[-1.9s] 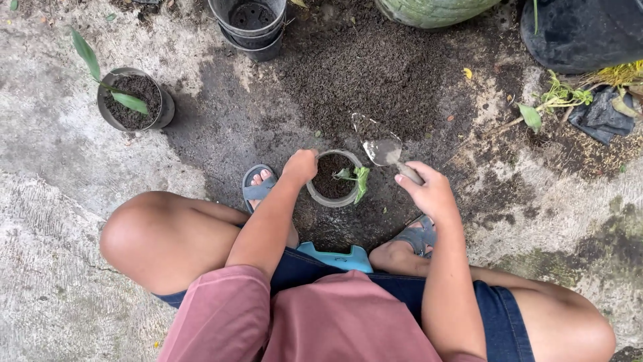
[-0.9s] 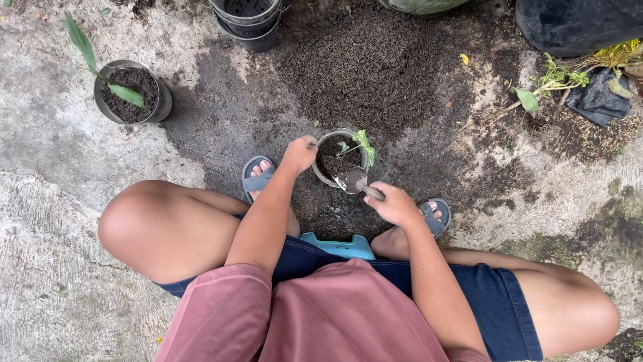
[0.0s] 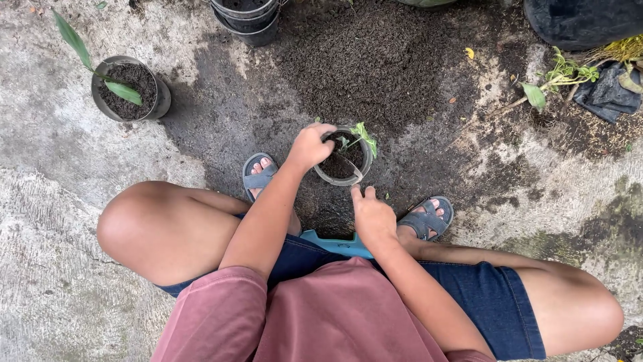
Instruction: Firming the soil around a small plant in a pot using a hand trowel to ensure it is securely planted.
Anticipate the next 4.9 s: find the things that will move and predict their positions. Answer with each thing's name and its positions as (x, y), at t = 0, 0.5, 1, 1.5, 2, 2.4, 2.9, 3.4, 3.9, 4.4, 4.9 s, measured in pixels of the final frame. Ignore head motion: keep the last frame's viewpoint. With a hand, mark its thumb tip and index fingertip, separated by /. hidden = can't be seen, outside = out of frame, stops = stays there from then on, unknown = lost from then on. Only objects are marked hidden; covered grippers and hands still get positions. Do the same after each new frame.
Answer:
left hand: (332, 143)/(338, 131) (359, 143)/(358, 129) (356, 137)/(361, 126) (355, 138)/(359, 125) (356, 140)/(360, 126) (355, 141)/(358, 126) (354, 140)/(357, 125) (356, 140)/(358, 119) (357, 141)/(359, 120) (358, 142)/(359, 119) (355, 141)/(353, 120)
right hand: (366, 212)/(358, 188) (360, 207)/(360, 188) (353, 200)/(353, 183) (368, 194)/(367, 179) (365, 196)/(364, 181) (370, 197)/(370, 183) (369, 196)/(368, 182) (373, 194)/(372, 180) (369, 191)/(368, 177) (370, 194)/(369, 180) (379, 193)/(377, 179)

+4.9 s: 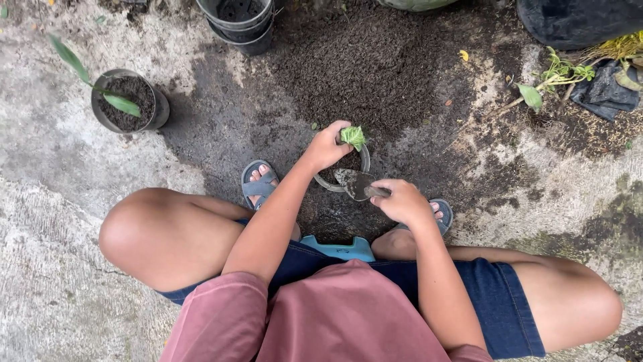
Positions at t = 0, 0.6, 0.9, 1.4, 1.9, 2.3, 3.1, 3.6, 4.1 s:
metal hand trowel: (362, 187) (365, 188) (369, 190) (396, 184) (401, 163) (398, 166) (398, 148) (405, 187) (380, 180)
left hand: (351, 148)/(348, 127) (350, 150)/(345, 129) (357, 147)/(355, 130) (338, 139)/(339, 131) (384, 124)/(387, 115) (421, 105)/(418, 104) (342, 133)/(340, 127) (344, 155)/(347, 152) (346, 149)/(348, 130)
right hand: (375, 199)/(373, 185) (378, 202)/(377, 187) (384, 201)/(382, 186) (410, 201)/(410, 185) (405, 182)/(406, 185) (401, 185)/(405, 187) (397, 163)/(400, 166) (416, 202)/(417, 205) (387, 209)/(389, 191)

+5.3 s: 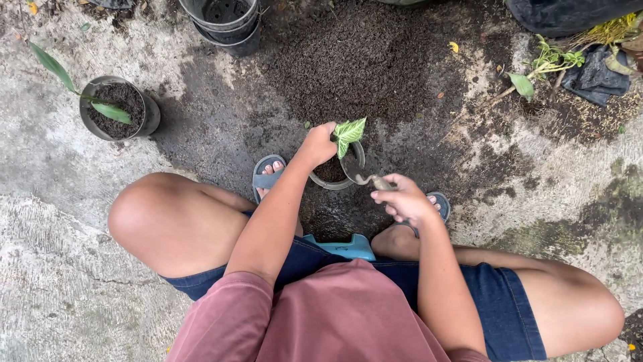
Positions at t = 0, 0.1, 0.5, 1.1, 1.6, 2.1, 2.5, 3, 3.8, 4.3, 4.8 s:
metal hand trowel: (364, 179) (365, 181) (369, 187) (367, 178) (359, 169) (369, 168) (366, 169) (360, 172) (344, 188) (339, 184) (335, 183)
left hand: (334, 146)/(337, 129) (334, 145)/(338, 137) (332, 144)/(337, 134) (332, 145)/(337, 140) (335, 147)/(340, 142) (337, 148)/(343, 143) (336, 149)/(341, 144) (340, 147)/(340, 144) (346, 144)/(339, 143) stops
right hand: (373, 195)/(379, 184) (378, 192)/(380, 186) (385, 189)/(381, 188) (383, 191)/(385, 178) (372, 193)/(365, 176) (382, 197)/(372, 183) (377, 197)/(368, 179) (370, 197)/(365, 178) (357, 206)/(355, 188) (348, 199)/(350, 183) (347, 200)/(347, 185)

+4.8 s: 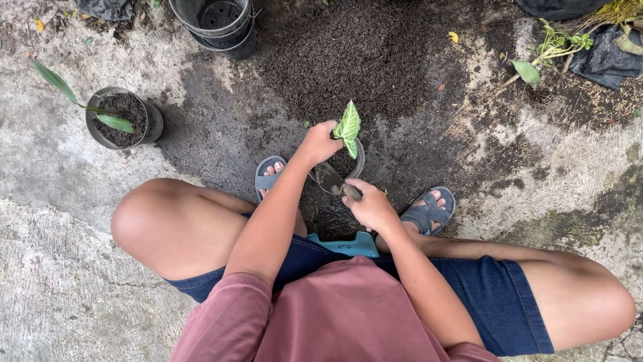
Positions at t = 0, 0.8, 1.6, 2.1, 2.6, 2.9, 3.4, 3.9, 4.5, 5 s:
metal hand trowel: (334, 183) (360, 188) (382, 174) (383, 165) (370, 145) (364, 131) (378, 137) (372, 164) (333, 173) (331, 172)
small gray pot with variegated seedling: (336, 160) (334, 159) (330, 147) (326, 144) stops
left hand: (347, 143)/(339, 141) (317, 137)/(320, 125) (308, 162)/(298, 155) (354, 163)/(351, 180) (374, 159)/(371, 156) (377, 149)/(378, 148) (320, 164)/(317, 163) (315, 140)/(325, 137) (331, 134)/(330, 128) (331, 130)/(330, 123)
right hand: (346, 199)/(346, 185) (379, 207)/(384, 194) (399, 196)/(411, 186) (398, 191)/(405, 179) (373, 173)/(381, 166) (366, 153)/(367, 155) (382, 175)/(388, 160) (396, 200)/(395, 184) (345, 197)/(352, 184) (345, 186)/(354, 177)

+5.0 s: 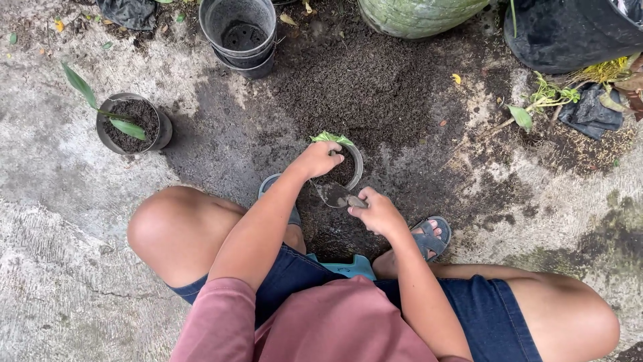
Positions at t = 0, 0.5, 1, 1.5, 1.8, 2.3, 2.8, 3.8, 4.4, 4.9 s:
metal hand trowel: (339, 196) (341, 194) (342, 192) (340, 192) (338, 194) (335, 190) (338, 196) (339, 194) (348, 196) (372, 189)
left hand: (342, 156)/(340, 149) (343, 157)/(341, 150) (344, 159)/(341, 151) (343, 157)/(341, 149) (344, 158)/(342, 150) (343, 157)/(341, 149) (340, 155)/(340, 147) (332, 157)/(328, 160) (310, 158)/(301, 160) (297, 172)/(293, 178)
right hand: (353, 211)/(360, 203) (361, 198)/(362, 199) (354, 197)/(359, 194) (349, 199)/(354, 193) (349, 199)/(354, 193) (347, 195)/(352, 191) (352, 200)/(357, 196) (352, 202)/(358, 196) (363, 202)/(368, 193) (390, 198)/(395, 190)

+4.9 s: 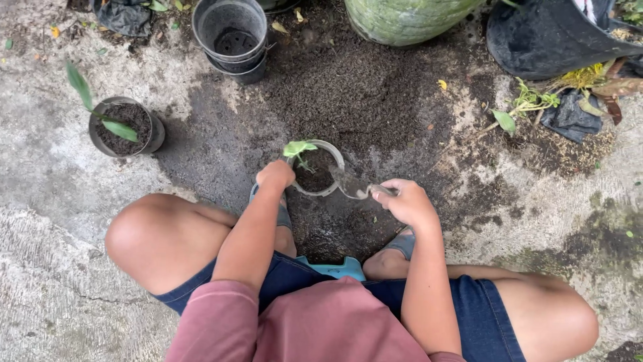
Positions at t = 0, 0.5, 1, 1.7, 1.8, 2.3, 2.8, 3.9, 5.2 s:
metal hand trowel: (359, 188) (389, 159) (419, 159) (401, 157) (388, 163) (408, 162) (384, 169) stops
left hand: (287, 175)/(284, 180) (368, 174)/(357, 180) (362, 164)/(373, 144) (360, 161)/(356, 159) (357, 153)/(353, 150) (350, 158)/(357, 149) (354, 153)/(352, 151) (368, 156)/(360, 164) (358, 168)/(354, 166)
right hand: (376, 196)/(381, 188) (398, 181)/(399, 182) (408, 175)/(411, 181) (386, 179)/(393, 175) (373, 184)/(379, 178) (392, 186)/(400, 182) (377, 190)/(382, 184) (376, 191)/(382, 185) (382, 178)/(381, 182)

